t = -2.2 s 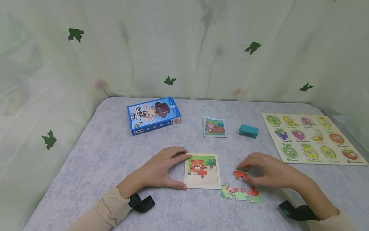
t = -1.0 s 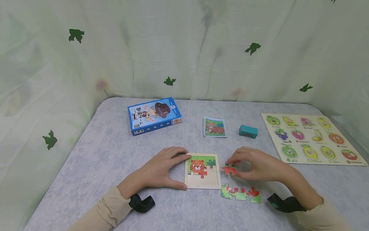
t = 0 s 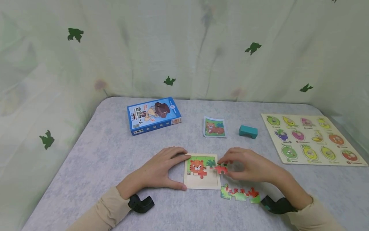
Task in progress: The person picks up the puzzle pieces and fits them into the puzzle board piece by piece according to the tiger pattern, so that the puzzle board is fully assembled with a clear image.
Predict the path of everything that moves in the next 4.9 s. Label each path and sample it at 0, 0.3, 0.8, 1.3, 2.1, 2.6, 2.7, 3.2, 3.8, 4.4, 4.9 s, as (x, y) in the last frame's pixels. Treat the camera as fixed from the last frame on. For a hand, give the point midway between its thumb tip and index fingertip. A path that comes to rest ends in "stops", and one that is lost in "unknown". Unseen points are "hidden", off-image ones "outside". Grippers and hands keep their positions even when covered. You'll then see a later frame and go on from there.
orange tiger back puzzle piece: (221, 169) (219, 169) (214, 170) (211, 171) stops
right hand: (217, 169) (215, 169) (210, 170) (207, 172) (206, 173) (206, 173) (206, 173) (206, 173) (213, 176) (217, 183) (217, 190)

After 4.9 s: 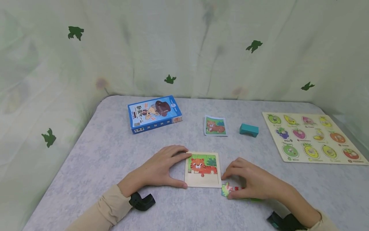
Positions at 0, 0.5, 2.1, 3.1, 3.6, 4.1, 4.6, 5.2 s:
green foliage and paw corner puzzle piece: (227, 190) (227, 190) (228, 189) (223, 182) (218, 178) (212, 174) (206, 174) (200, 176)
right hand: (218, 188) (219, 192) (220, 191) (217, 185) (212, 180) (206, 175) (200, 175) (194, 178)

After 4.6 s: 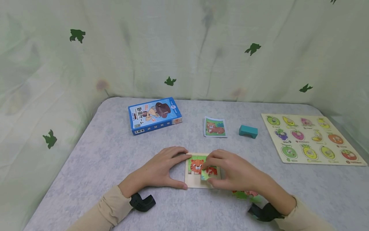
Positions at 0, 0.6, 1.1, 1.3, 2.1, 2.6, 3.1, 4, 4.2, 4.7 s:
green foliage and paw corner puzzle piece: (206, 175) (200, 176) (197, 178) (195, 179) stops
right hand: (200, 176) (194, 179) (191, 181) (191, 182) (188, 182) stops

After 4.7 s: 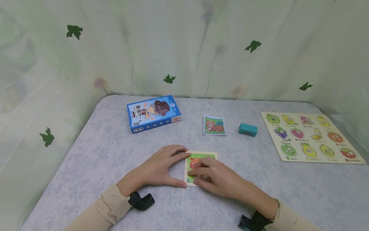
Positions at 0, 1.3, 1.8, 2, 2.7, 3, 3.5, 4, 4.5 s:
right hand: (186, 179) (204, 178) (213, 178) (216, 179) (222, 182) (225, 186) (229, 191) stops

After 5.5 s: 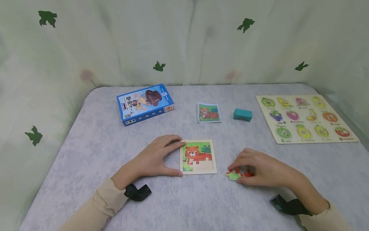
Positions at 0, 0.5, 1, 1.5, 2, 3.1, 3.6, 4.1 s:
tiger legs and grass edge puzzle piece: (234, 175) (232, 173) (228, 169) (225, 167) (219, 166) (207, 165) (201, 167) (199, 168)
right hand: (226, 176) (224, 174) (222, 171) (219, 169) (213, 167) (201, 166) (195, 167) (193, 169)

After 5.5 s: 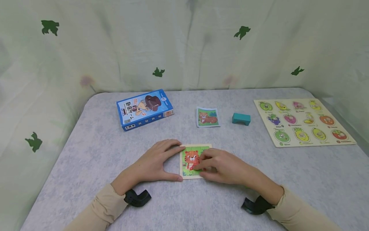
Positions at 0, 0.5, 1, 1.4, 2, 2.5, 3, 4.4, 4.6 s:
right hand: (192, 173) (192, 173) (198, 172) (207, 173) (219, 174) (227, 175) (234, 179) (240, 184) (239, 183)

